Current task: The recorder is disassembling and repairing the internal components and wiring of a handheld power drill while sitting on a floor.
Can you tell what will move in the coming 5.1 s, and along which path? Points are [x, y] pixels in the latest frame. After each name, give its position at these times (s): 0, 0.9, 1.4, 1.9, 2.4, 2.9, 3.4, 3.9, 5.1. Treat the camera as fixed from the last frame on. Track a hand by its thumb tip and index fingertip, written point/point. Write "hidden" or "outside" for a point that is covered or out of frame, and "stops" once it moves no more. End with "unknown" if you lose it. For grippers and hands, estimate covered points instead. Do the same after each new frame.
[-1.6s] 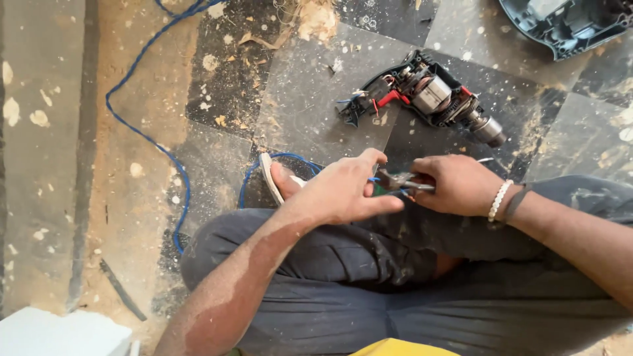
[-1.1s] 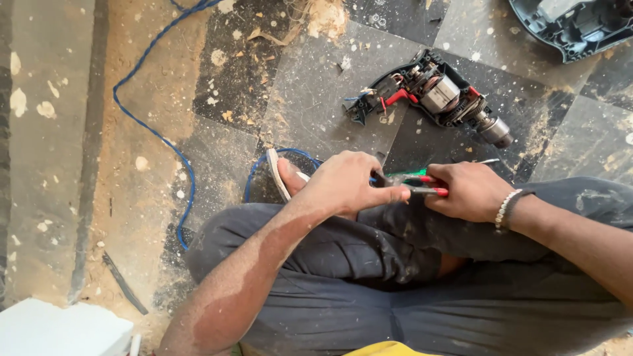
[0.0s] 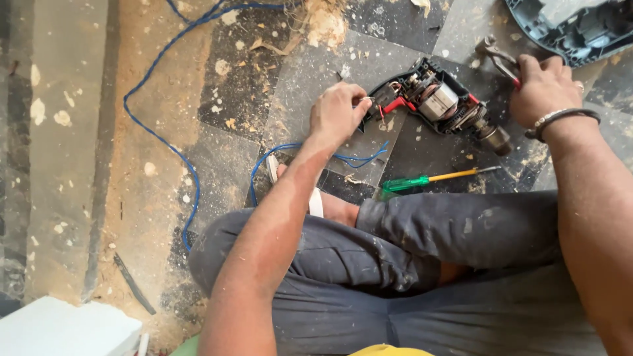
red-handled pliers: [506, 65] [522, 82] stops
opened power drill with exposed wires: [436, 102] [449, 103] [450, 105] [447, 106] stops
left hand: [369, 101]/[364, 96] [375, 104]/[369, 105] [370, 105]/[365, 115] [373, 110]/[370, 112] [373, 107]/[366, 109] [373, 106]/[366, 109] [378, 107]/[375, 100] [376, 113]/[369, 98] [371, 108]/[370, 102]
right hand: [520, 87]/[522, 59] [377, 110]/[367, 117] [372, 119]/[368, 118] [377, 119]/[372, 127] [399, 124]/[401, 114] [369, 120]/[371, 115] [389, 105]/[388, 110] [375, 109]/[374, 93] [376, 109]/[373, 100]

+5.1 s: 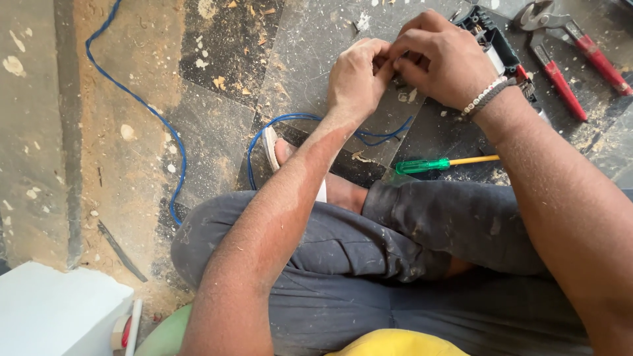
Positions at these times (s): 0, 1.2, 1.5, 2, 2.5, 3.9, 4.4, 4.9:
opened power drill with exposed wires: [492, 61] [504, 62] [506, 60] [526, 28] [513, 14] [505, 10] [493, 17] [492, 35]
left hand: [393, 63]/[392, 56] [391, 54]/[393, 46] [389, 54]/[393, 51] [397, 17]/[397, 14] [388, 12]/[384, 7] outside/[387, 6] [378, 17]/[373, 18] [383, 44]/[380, 38]
right hand: [400, 66]/[398, 54] [417, 61]/[412, 51] [416, 57]/[413, 47] [412, 26]/[416, 12] [403, 24]/[405, 10] [404, 17]/[415, 7] [386, 34]/[389, 25] [393, 43]/[394, 32]

